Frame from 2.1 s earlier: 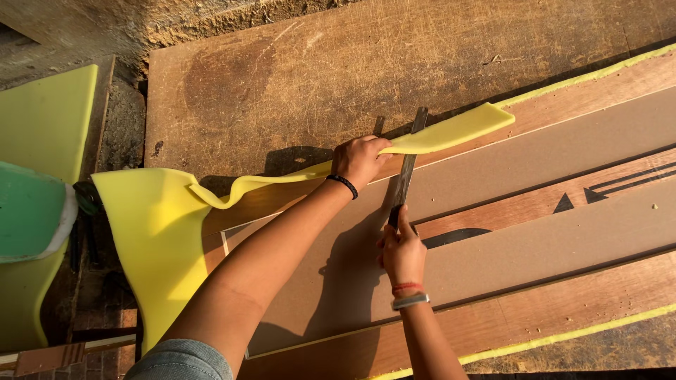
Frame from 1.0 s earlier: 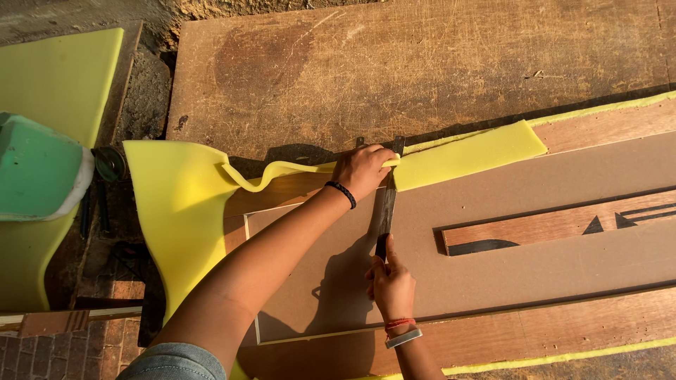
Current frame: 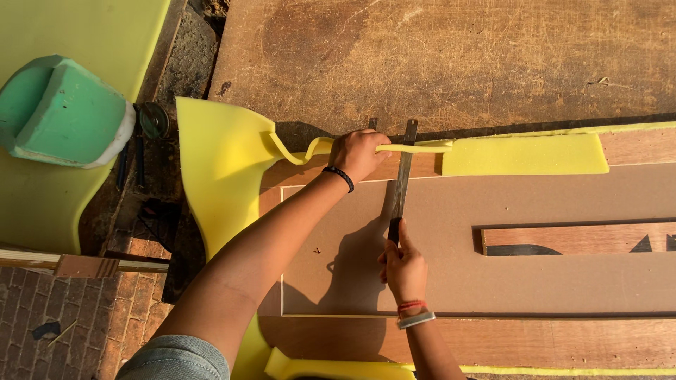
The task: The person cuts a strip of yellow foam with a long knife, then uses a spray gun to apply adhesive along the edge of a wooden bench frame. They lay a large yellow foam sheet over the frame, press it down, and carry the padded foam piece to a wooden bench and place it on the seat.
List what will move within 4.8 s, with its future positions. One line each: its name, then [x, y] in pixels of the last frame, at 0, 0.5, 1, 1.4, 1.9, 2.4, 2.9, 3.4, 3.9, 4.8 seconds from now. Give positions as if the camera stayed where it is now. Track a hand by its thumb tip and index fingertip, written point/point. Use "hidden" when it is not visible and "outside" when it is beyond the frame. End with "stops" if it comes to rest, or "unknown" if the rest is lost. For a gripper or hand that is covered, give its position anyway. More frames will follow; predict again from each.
long knife: [402, 179] [382, 164] [358, 164] [336, 188] [325, 163] [310, 181] [304, 188] [299, 178] [302, 205] [282, 212]
large yellow foam offcut: [222, 160] [228, 157] [229, 152] [232, 146] [230, 136] [232, 134] [222, 123] [251, 126] [259, 120] [234, 126]
left hand: [390, 153]/[387, 145] [387, 153]/[388, 139] [342, 136]/[346, 127] [315, 150]/[322, 131] [301, 138]/[303, 135] [305, 127]/[302, 124] [288, 119]/[277, 86] [247, 159]/[244, 148] [250, 153]/[249, 137] [250, 238]/[233, 233]
right hand: [389, 234]/[400, 211] [373, 224]/[382, 202] [357, 225]/[366, 203] [341, 237]/[346, 213] [330, 221]/[337, 198] [322, 228]/[325, 203] [321, 229]/[321, 206] [326, 229]/[325, 205] [324, 239]/[319, 214] [327, 247]/[315, 228]

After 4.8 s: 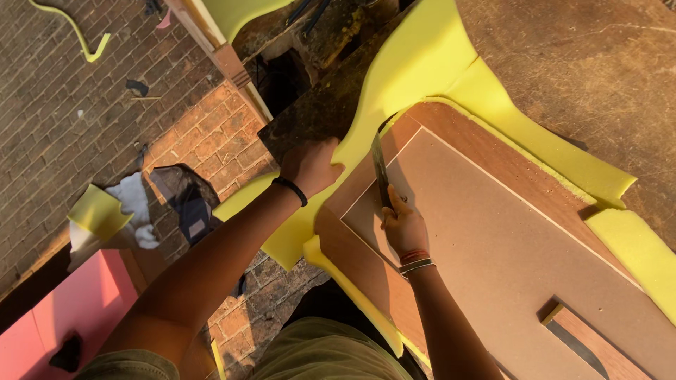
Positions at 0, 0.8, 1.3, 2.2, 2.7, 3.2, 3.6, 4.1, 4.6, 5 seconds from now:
long knife: [380, 169] [364, 215] [359, 212] [364, 238] [366, 231] [368, 233] [368, 233] [368, 242] [368, 243] [370, 251]
large yellow foam offcut: [412, 69] [399, 74] [386, 81] [351, 102] [340, 115] [337, 117] [338, 119] [337, 121] [334, 119] [329, 118]
left hand: [342, 168]/[333, 152] [349, 149]/[340, 131] [304, 176]/[293, 165] [299, 168]/[285, 138] [315, 220]/[313, 222] [316, 207]/[317, 210] [323, 223]/[308, 207] [318, 226]/[304, 213] [315, 224]/[302, 210] [314, 222]/[300, 207]
right hand: [390, 226]/[393, 203] [379, 252]/[378, 228] [384, 261]/[380, 235] [403, 277]/[397, 264] [408, 276]/[397, 252] [409, 279]/[399, 255] [411, 278]/[400, 255] [409, 279]/[398, 258] [417, 285]/[404, 265] [409, 284]/[395, 265]

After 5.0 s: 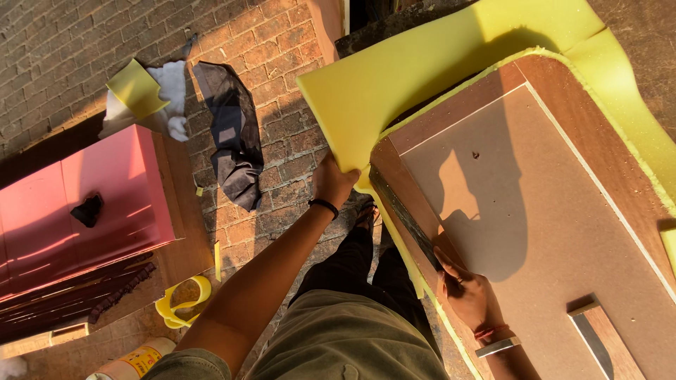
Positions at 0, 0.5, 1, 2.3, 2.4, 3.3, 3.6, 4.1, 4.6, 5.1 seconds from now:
long knife: [405, 216] [396, 216] [436, 274] [455, 311] [456, 305] [625, 286] outside outside outside outside
large yellow foam offcut: [412, 63] [392, 70] [374, 82] [458, 46] [470, 42] [498, 221] [440, 346] outside outside outside
left hand: [357, 170]/[347, 150] [353, 157]/[343, 139] [359, 144]/[351, 126] [438, 78]/[436, 43] [449, 81]/[455, 48] [414, 233]/[425, 241] [419, 234]/[440, 223] [408, 355]/[439, 348] [319, 374]/[333, 375] [403, 300]/[419, 292]
right hand: [433, 260]/[426, 237] [435, 269]/[428, 244] [469, 325]/[458, 288] [508, 374]/[503, 341] [512, 367]/[502, 341] [514, 276]/[515, 287] outside unknown

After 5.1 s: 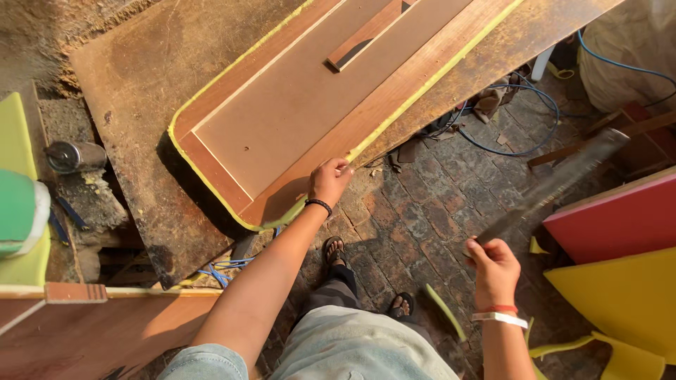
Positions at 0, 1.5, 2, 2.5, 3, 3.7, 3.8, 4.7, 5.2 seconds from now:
long knife: [551, 188] [381, 161] [394, 162] [329, 171] [275, 151] [201, 115] [196, 120] [192, 156] [188, 140]
left hand: [356, 171]/[348, 162] [331, 156]/[330, 156] [338, 191]/[334, 166] [248, 220]/[258, 220] [220, 205]/[241, 202] [193, 228]/[199, 222] [184, 223]/[188, 219] [169, 134]/[191, 136] [170, 132]/[192, 138]
right hand: [473, 243]/[478, 246] [381, 212]/[378, 216] [401, 218]/[398, 222] [364, 219]/[365, 223] [318, 194]/[320, 199] [233, 146]/[234, 154] [228, 146]/[231, 156] [204, 195]/[203, 205] [204, 187]/[203, 197]

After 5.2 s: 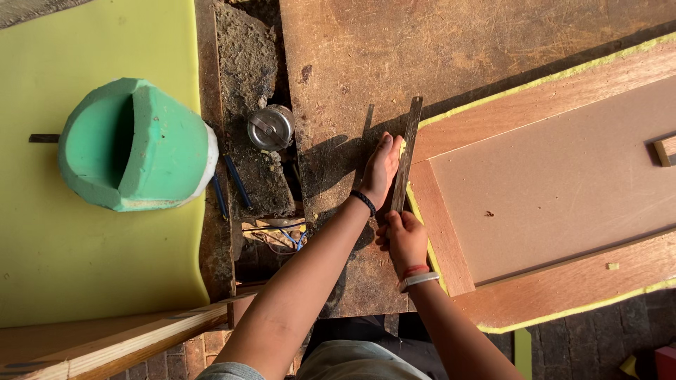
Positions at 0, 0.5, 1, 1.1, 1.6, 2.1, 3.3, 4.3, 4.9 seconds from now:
long knife: [406, 158] [385, 187] [347, 141] stops
metal spray gun: [270, 128] [270, 128] [270, 121] [266, 114] [253, 89] [215, 154] outside outside outside
left hand: [388, 139]/[384, 134] [378, 156]/[374, 148] [307, 132]/[240, 119] [298, 120]/[237, 108] [280, 106]/[227, 67] [266, 170]/[168, 102] [597, 319]/[586, 315] [553, 270]/[550, 268] [551, 270]/[551, 269]
right hand: [391, 215]/[383, 224] [389, 241]/[383, 248] [353, 201]/[367, 181] [352, 208]/[363, 191] [368, 242]/[366, 234] [331, 243]/[333, 224] [668, 363]/outside [631, 346]/[639, 317] [634, 342]/[648, 317]

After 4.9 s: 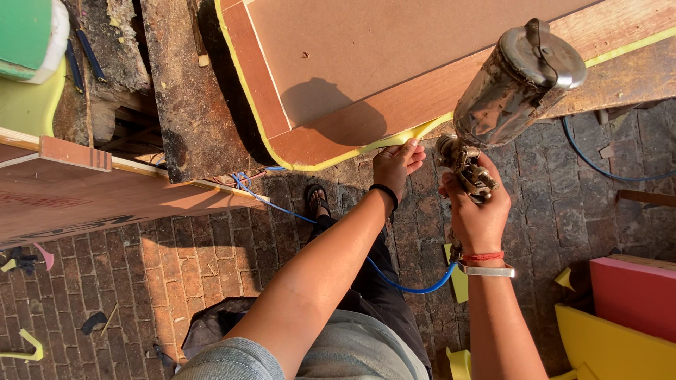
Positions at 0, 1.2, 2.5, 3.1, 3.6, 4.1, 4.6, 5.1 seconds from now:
metal spray gun: [509, 103] [555, 133] [400, 123] [349, 171] [344, 175] [351, 182] [357, 193] [399, 226]
left hand: [413, 138]/[419, 142] [439, 130]/[443, 126] [299, 147]/[302, 159] [315, 168]/[320, 173] [319, 168]/[322, 175] [319, 169]/[321, 175] [320, 180]/[328, 180] [312, 204]/[322, 204]
right hand: [447, 175]/[466, 151] [474, 191]/[495, 168] [360, 198]/[374, 167] [294, 214]/[318, 197] [291, 217]/[313, 202] [292, 220]/[316, 205] [297, 230]/[322, 212] [324, 249]/[354, 235]

